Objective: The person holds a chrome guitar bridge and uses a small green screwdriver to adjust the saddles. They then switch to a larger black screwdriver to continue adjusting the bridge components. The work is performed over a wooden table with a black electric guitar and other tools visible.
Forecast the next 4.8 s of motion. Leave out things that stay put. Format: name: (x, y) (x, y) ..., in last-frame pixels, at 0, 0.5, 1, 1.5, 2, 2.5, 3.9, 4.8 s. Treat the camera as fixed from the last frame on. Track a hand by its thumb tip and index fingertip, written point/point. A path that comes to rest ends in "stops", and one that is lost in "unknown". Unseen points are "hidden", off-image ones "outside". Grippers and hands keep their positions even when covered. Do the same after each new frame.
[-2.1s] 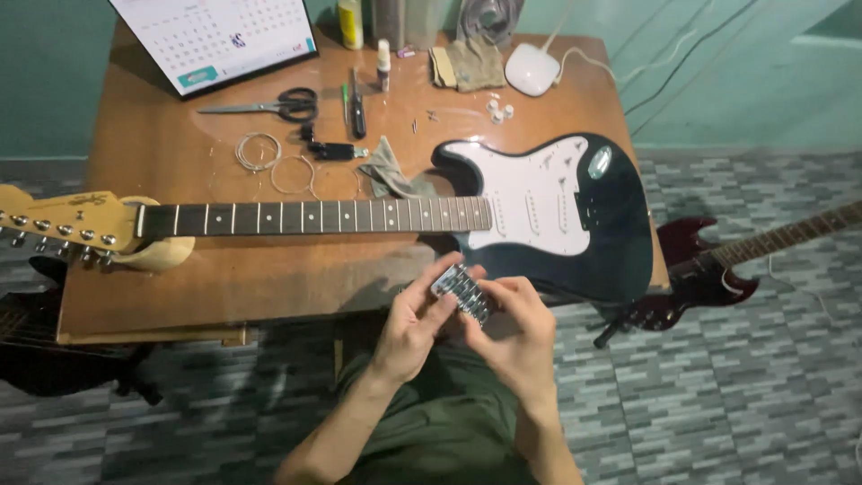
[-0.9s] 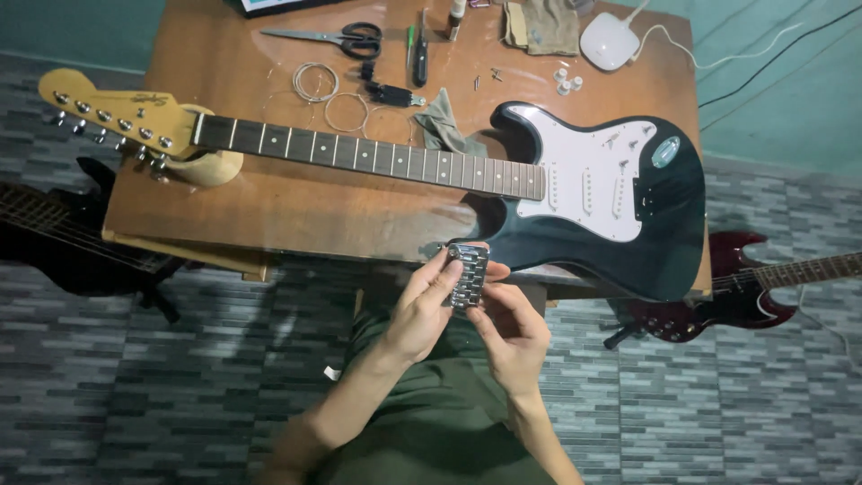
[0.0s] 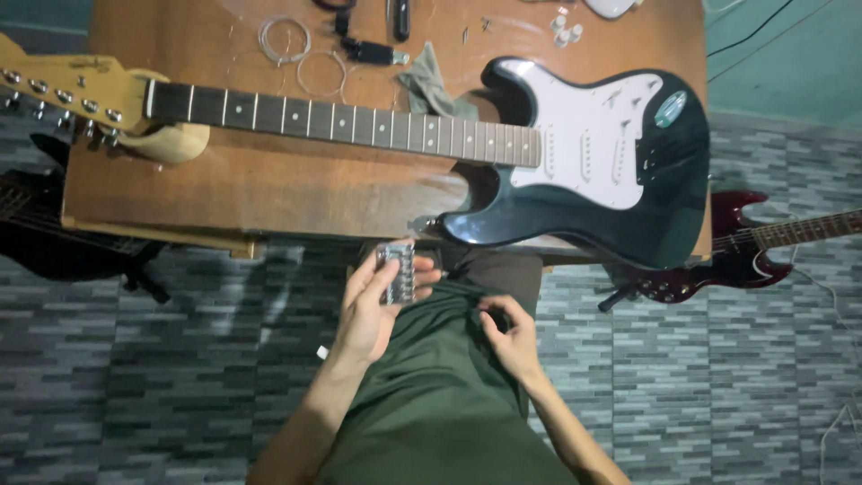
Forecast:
chrome guitar bridge: (396, 272) (396, 265) (342, 238) (328, 218) (398, 268) (448, 316) (443, 323) (444, 325)
small green screwdriver: outside outside (420, 27) (468, 76) (548, 157) (547, 313) (532, 308) (535, 310)
left hand: (393, 261)/(410, 242) (396, 252)/(399, 231) (332, 232)/(337, 198) (316, 233)/(327, 168) (376, 257)/(402, 233) (428, 299)/(449, 280) (423, 306)/(440, 286) (424, 315)/(440, 291)
right hand: (481, 312)/(480, 304) (532, 62)/(528, 55) outside outside (530, 159)/(534, 155) (559, 317)/(556, 309) (551, 308)/(539, 297) (555, 300)/(540, 318)

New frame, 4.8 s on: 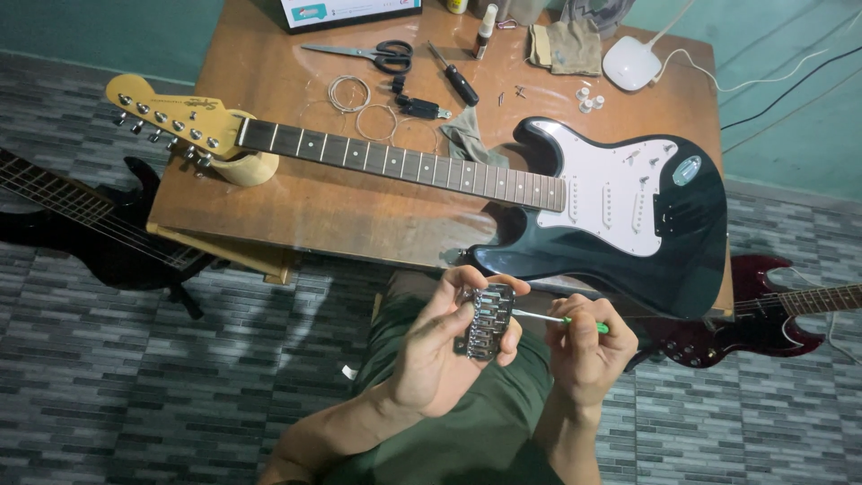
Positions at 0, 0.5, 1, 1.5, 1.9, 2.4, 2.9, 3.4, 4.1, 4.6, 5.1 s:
chrome guitar bridge: (485, 321) (475, 307) (467, 293) (464, 293) (463, 294) (470, 301) (467, 301) (467, 302) (468, 305) (470, 315) (468, 316)
small green screwdriver: (563, 319) (586, 302) (536, 325) (529, 330) (527, 330) (519, 341) (520, 341) (528, 343) (529, 351) (533, 352) (540, 345)
left hand: (469, 309)/(482, 292) (453, 279)/(485, 263) (453, 272)/(479, 255) (448, 272)/(474, 255) (450, 273)/(474, 255) (460, 278)/(475, 269) (456, 279)/(470, 268) (454, 279)/(469, 267) (472, 331)/(476, 276) (462, 340)/(476, 282) (453, 320)/(477, 284)
right hand: (581, 313)/(566, 333) (596, 305)/(579, 304) (548, 329)/(543, 320) (543, 337)/(538, 326) (542, 335)/(535, 326) (533, 339)/(524, 357) (535, 335)/(530, 366) (526, 344)/(525, 346) (536, 350)/(525, 354) (543, 351)/(531, 355) (551, 344)/(542, 343)

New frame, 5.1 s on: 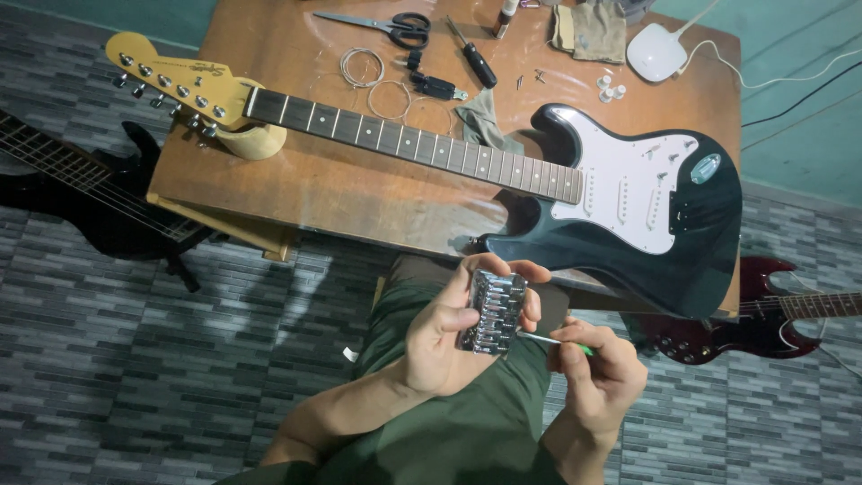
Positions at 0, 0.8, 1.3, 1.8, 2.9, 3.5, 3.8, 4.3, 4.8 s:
chrome guitar bridge: (492, 313) (489, 310) (482, 297) (479, 301) (485, 304) (482, 300) (484, 299) (484, 294) (470, 283)
small green screwdriver: (556, 342) (553, 342) (543, 326) (535, 328) (568, 334) (553, 332) (522, 331) (529, 343) (559, 291)
left hand: (476, 316)/(503, 279) (473, 320)/(500, 277) (467, 280)/(489, 266) (469, 285)/(489, 271) (473, 289)/(497, 270) (468, 271)/(488, 268) (470, 270)/(491, 267) (470, 262)/(501, 262) (457, 253)/(481, 252)
right hand: (569, 343)/(559, 340) (565, 343)/(552, 338) (544, 327)/(538, 322) (553, 325)/(548, 352) (575, 335)/(565, 331) (558, 336)/(555, 326) (526, 336)/(527, 327) (529, 362)/(521, 363) (569, 301)/(553, 299)

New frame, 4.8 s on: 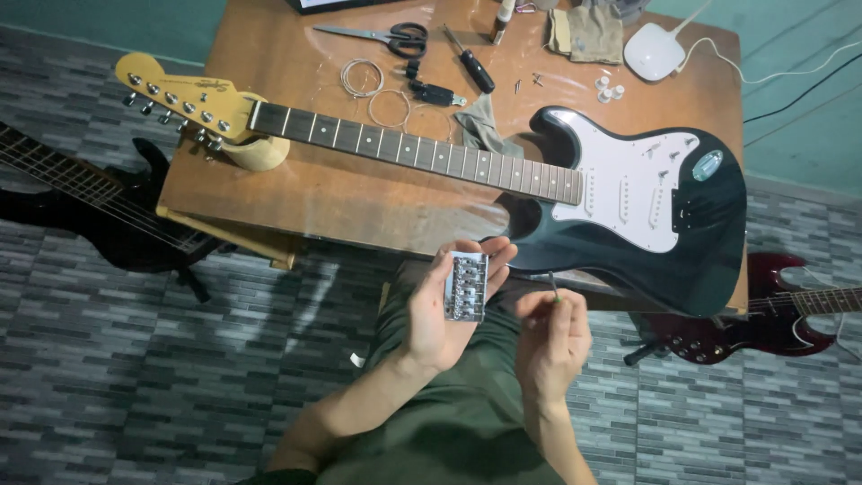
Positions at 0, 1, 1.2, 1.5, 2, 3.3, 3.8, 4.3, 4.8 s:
chrome guitar bridge: (466, 286) (474, 301) (473, 302) (474, 302) (469, 303) stops
small green screwdriver: (555, 291) (557, 308) (556, 310) (546, 317) (508, 350) (532, 299) (528, 295) stops
left hand: (452, 256)/(475, 255) (459, 263)/(488, 272) (459, 264)/(487, 271) (464, 271)/(490, 269) (461, 272)/(483, 272) (457, 289)/(480, 274) (451, 278)/(476, 271) stops
right hand: (566, 301)/(550, 299) (564, 314)/(566, 305) (562, 315)/(566, 307) (554, 324)/(559, 317) (489, 339)/(493, 326) (547, 302)/(540, 295) (544, 298)/(537, 285) (540, 293)/(531, 281) (548, 297)/(527, 299)

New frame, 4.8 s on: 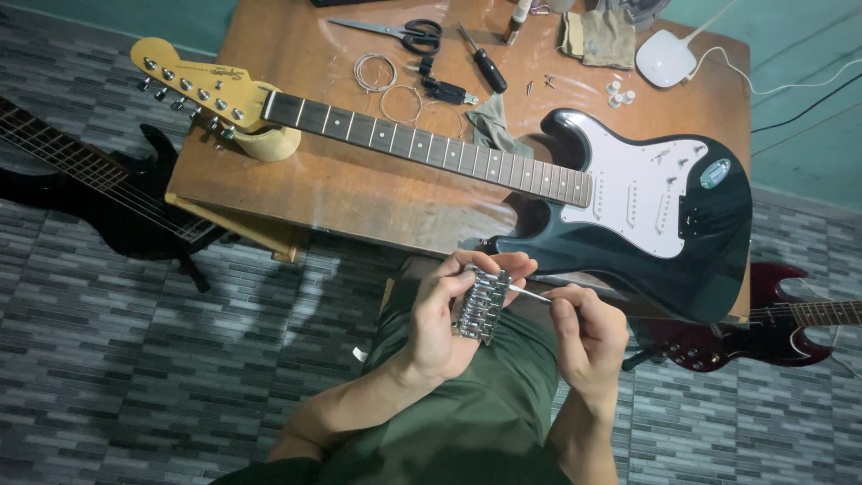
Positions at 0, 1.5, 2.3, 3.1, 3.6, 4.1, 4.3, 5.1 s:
chrome guitar bridge: (481, 303) (482, 309) (482, 311) (481, 309) (481, 310) (457, 288) (468, 307) (483, 308)
small green screwdriver: (537, 296) (537, 297) (539, 298) (537, 298) (538, 300) (550, 282) (527, 285) (535, 291)
left hand: (470, 275)/(495, 268) (471, 280)/(496, 277) (474, 279)/(496, 278) (491, 280)/(501, 271) (493, 283)/(503, 269) (467, 271)/(474, 242) (480, 292)/(490, 267) (474, 272)/(499, 272)
right hand: (561, 295)/(540, 297) (552, 292)/(538, 300) (560, 286)/(540, 314) (545, 297)/(544, 292) (545, 294)/(542, 296) (558, 284)/(551, 277) (533, 294)/(530, 288) (504, 294)/(522, 270)

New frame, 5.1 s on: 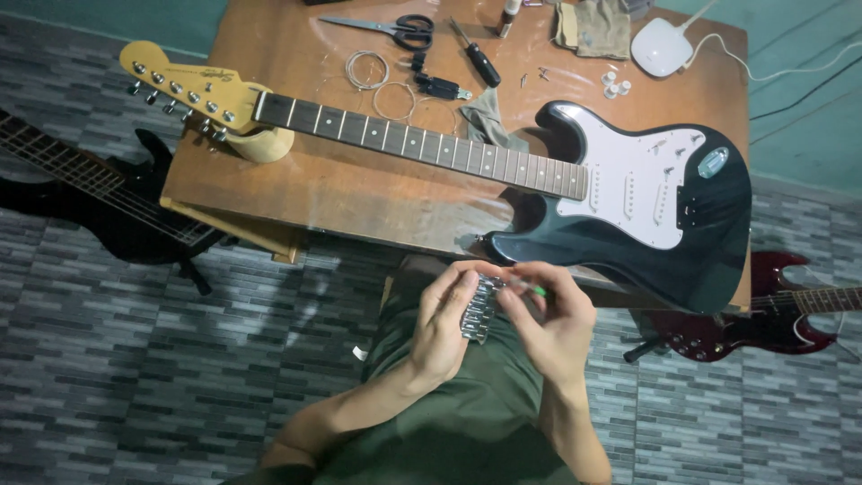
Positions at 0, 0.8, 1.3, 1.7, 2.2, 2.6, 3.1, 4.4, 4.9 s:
chrome guitar bridge: (480, 306) (499, 303) (495, 302) (499, 300) (490, 291) (529, 306) (542, 315) (547, 332) (546, 334)
small green screwdriver: (531, 287) (547, 283) (545, 283) (545, 282) (529, 293) (557, 282) (578, 288) (579, 296) (577, 299)
left hand: (469, 270)/(494, 269) (496, 269)/(521, 256) (494, 273)/(520, 255) (493, 278)/(520, 253) (479, 276)/(494, 247) (521, 316)/(525, 279) (536, 340)/(526, 302) (550, 343)/(555, 323) (549, 345)/(556, 323)
right hand: (500, 291)/(517, 266) (526, 288)/(546, 259) (512, 284)/(541, 255) (510, 291)/(546, 255) (498, 324)/(529, 269) (562, 320)/(540, 281) (607, 347)/(556, 284) (625, 356)/(559, 287) (621, 358)/(557, 289)

